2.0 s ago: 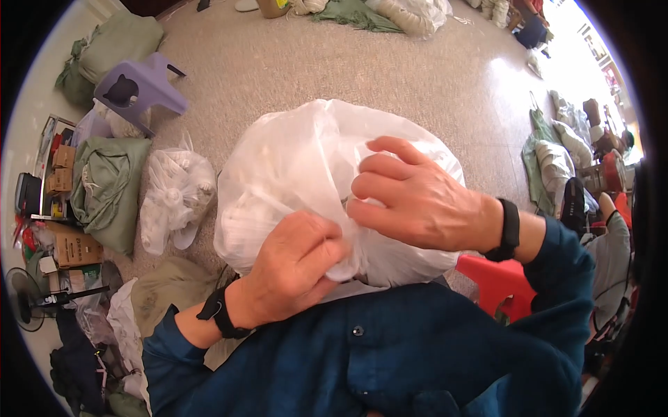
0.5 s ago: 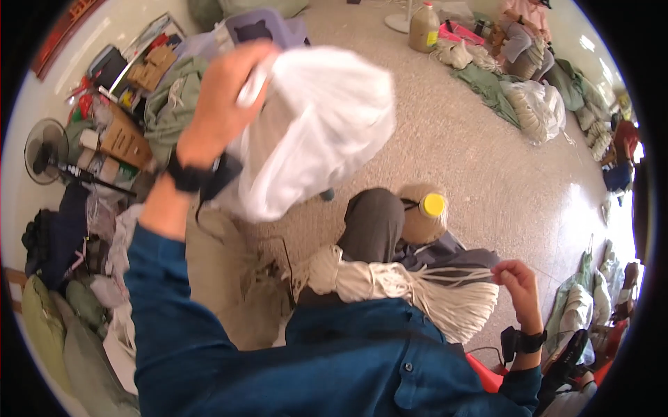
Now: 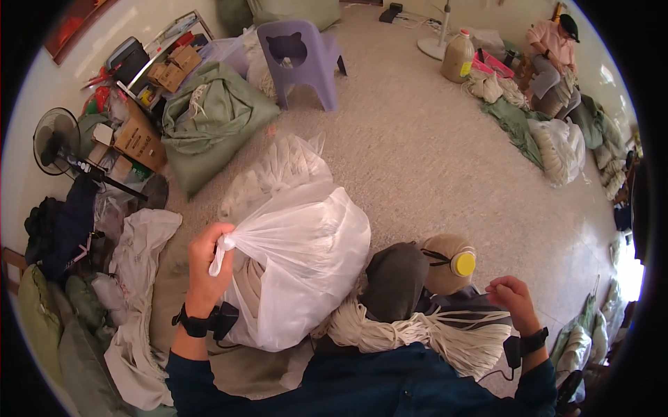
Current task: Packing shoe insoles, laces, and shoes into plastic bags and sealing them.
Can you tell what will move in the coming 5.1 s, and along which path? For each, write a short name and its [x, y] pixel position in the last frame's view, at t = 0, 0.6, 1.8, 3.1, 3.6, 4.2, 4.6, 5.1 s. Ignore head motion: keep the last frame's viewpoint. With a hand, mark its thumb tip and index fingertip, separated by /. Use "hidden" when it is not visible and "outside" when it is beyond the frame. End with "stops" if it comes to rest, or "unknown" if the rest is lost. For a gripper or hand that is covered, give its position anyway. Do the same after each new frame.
full white knotted plastic bag: [294, 261] [217, 137] [221, 180] stops
large khaki woven sack: [245, 360] [245, 360] [245, 360] [215, 315] [215, 320] [211, 316] [218, 322] [211, 310]
left hand: [230, 242]/[231, 231] [154, 128]/[158, 114] [217, 201]/[201, 186] [297, 352]/[294, 336] [248, 361]/[230, 349] [269, 353]/[271, 340] [262, 408]/[261, 405] [274, 356]/[272, 349]
right hand: [501, 285]/[495, 283] [479, 280]/[475, 282] [493, 313]/[488, 313] [493, 284]/[490, 282] [493, 266]/[491, 265] [433, 276]/[428, 274] [441, 278]/[437, 278] [441, 287]/[438, 287]

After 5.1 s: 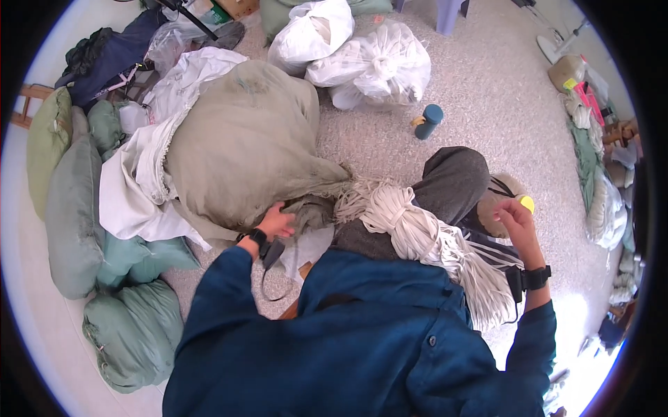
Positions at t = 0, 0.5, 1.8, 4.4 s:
large khaki woven sack: [248, 141] [253, 152] [254, 148] [393, 274]
translucent plastic bag of insoles: hidden hidden [237, 192] [592, 144]
left hand: [290, 216]/[289, 209] [222, 220]/[218, 209] [222, 176]/[207, 173] unknown
right hand: [500, 212]/[497, 211] [508, 212]/[503, 211] [500, 221]/[496, 219] [529, 265]/[526, 235]

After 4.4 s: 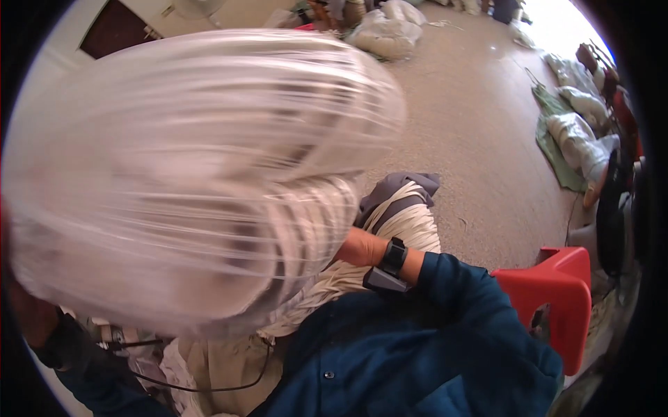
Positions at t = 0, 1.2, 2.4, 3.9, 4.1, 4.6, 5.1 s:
translucent plastic bag of insoles: [198, 177] [360, 151] [356, 153] [359, 154] [359, 154] [359, 150] [361, 141]
right hand: [308, 236]/[294, 228] [397, 162]/[390, 159] [382, 170]/[379, 166] [375, 174]/[381, 175] [380, 164]/[382, 169] [403, 157]/[399, 152] [401, 156]/[398, 158]

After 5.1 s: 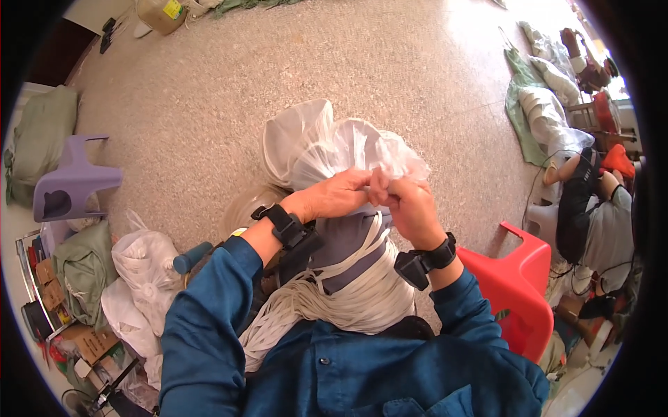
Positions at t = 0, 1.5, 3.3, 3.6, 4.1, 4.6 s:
translucent plastic bag of insoles: [318, 151] [334, 153] [338, 154] stops
left hand: [379, 200]/[383, 198] [378, 189]/[367, 199] [373, 215]/[386, 207] [374, 214]/[384, 205] [380, 207]/[381, 206] [380, 202]/[380, 205]
right hand: [386, 186]/[383, 193] [399, 165]/[404, 158] [398, 225]/[393, 217] [402, 227]/[401, 222] [399, 218]/[401, 215] [417, 177]/[394, 181]

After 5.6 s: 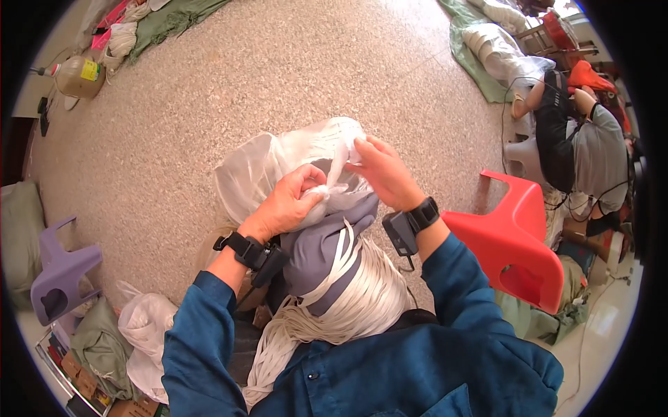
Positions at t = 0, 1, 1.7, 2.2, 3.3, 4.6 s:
left hand: [323, 195]/[325, 182] [334, 196]/[340, 183] [335, 198]/[335, 199] [340, 210]/[338, 196] [329, 211]/[319, 210] [338, 198]/[330, 186]
right hand: [361, 137]/[347, 138] [350, 170]/[343, 175] [365, 146]/[362, 159] [355, 147]/[352, 156] [358, 133]/[361, 142] [360, 123]/[363, 130]

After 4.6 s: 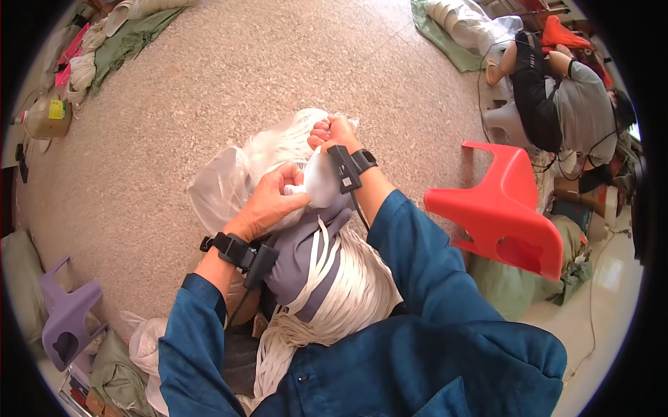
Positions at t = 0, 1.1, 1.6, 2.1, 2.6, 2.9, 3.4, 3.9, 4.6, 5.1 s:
translucent plastic bag of insoles: [240, 186] [240, 187] [213, 172] [208, 178] [247, 214] [259, 235] [264, 251] [271, 244] [253, 213] [245, 205]
left hand: [310, 198]/[299, 188] [316, 208]/[308, 201] [278, 169]/[291, 168] [287, 215]/[292, 196] [287, 285]/[285, 273] [278, 310]/[278, 303] [291, 344]/[286, 330] [303, 310]/[293, 292] [278, 260]/[279, 252] [275, 262]/[263, 244]
right hand: [325, 115]/[329, 122] [339, 154]/[328, 141] [259, 119]/[240, 105] [238, 185]/[219, 178] [254, 297]/[239, 296] [266, 296]/[250, 295] [286, 293]/[274, 292] [291, 279]/[276, 276] [275, 259]/[255, 247] [248, 247]/[231, 239]

